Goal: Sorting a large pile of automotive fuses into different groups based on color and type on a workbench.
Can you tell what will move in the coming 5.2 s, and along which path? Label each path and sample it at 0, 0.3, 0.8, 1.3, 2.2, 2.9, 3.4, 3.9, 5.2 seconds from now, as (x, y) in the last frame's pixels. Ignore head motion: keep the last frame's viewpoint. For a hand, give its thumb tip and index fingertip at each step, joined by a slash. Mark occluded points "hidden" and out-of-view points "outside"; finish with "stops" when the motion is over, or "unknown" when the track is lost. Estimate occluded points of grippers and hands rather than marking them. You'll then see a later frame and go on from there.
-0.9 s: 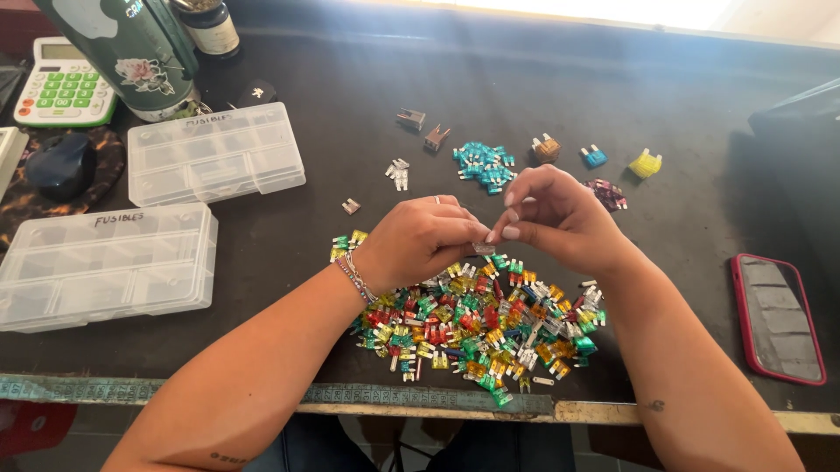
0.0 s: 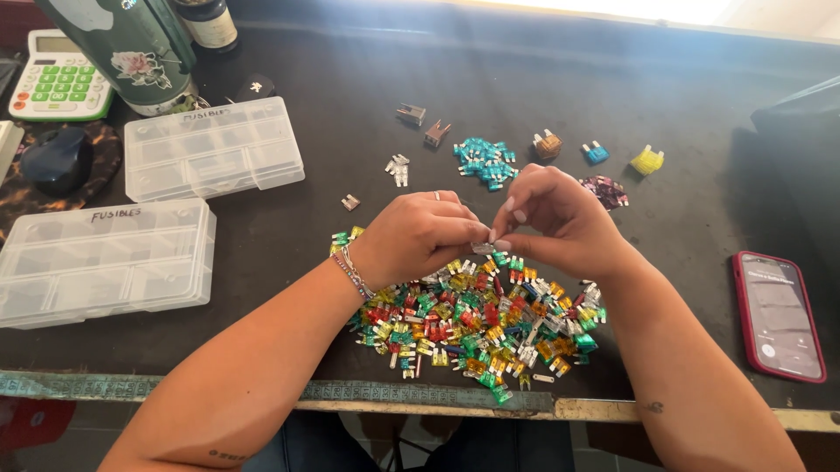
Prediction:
clear blade fuse: (483, 248) (475, 236) (402, 175) hidden hidden hidden hidden hidden hidden
clear blade fuse: hidden hidden hidden hidden hidden (452, 221) (397, 166) hidden hidden
left hand: (480, 243)/(482, 244) (473, 236)/(482, 232) (394, 179)/(401, 165) (394, 174)/(402, 157) (412, 168)/(421, 152) (443, 218)/(442, 216) (398, 178)/(398, 166) (401, 174)/(406, 162) (455, 225)/(452, 224)
right hand: (498, 243)/(505, 211) (493, 234)/(499, 209) (487, 234)/(487, 215) (488, 237)/(487, 223) (439, 273)/(441, 255) (461, 234)/(464, 215) (462, 242)/(457, 222) (451, 254)/(449, 242) (472, 228)/(470, 200)

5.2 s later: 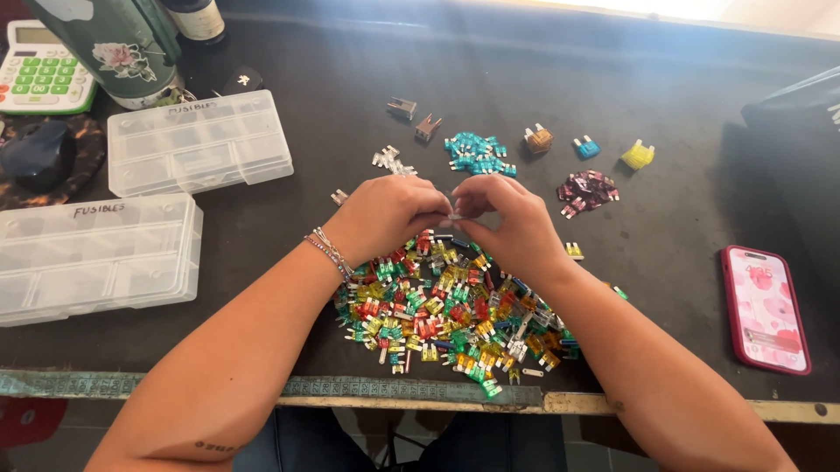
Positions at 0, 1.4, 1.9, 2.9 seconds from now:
clear blade fuse: (454, 216) (391, 157) hidden hidden
left hand: (443, 218)/(440, 218) (386, 167)/(389, 161) (419, 183)/(420, 176) (438, 234)/(449, 217)
right hand: (461, 222)/(458, 194) (441, 268)/(445, 254) (437, 273)/(438, 255) (448, 234)/(453, 225)

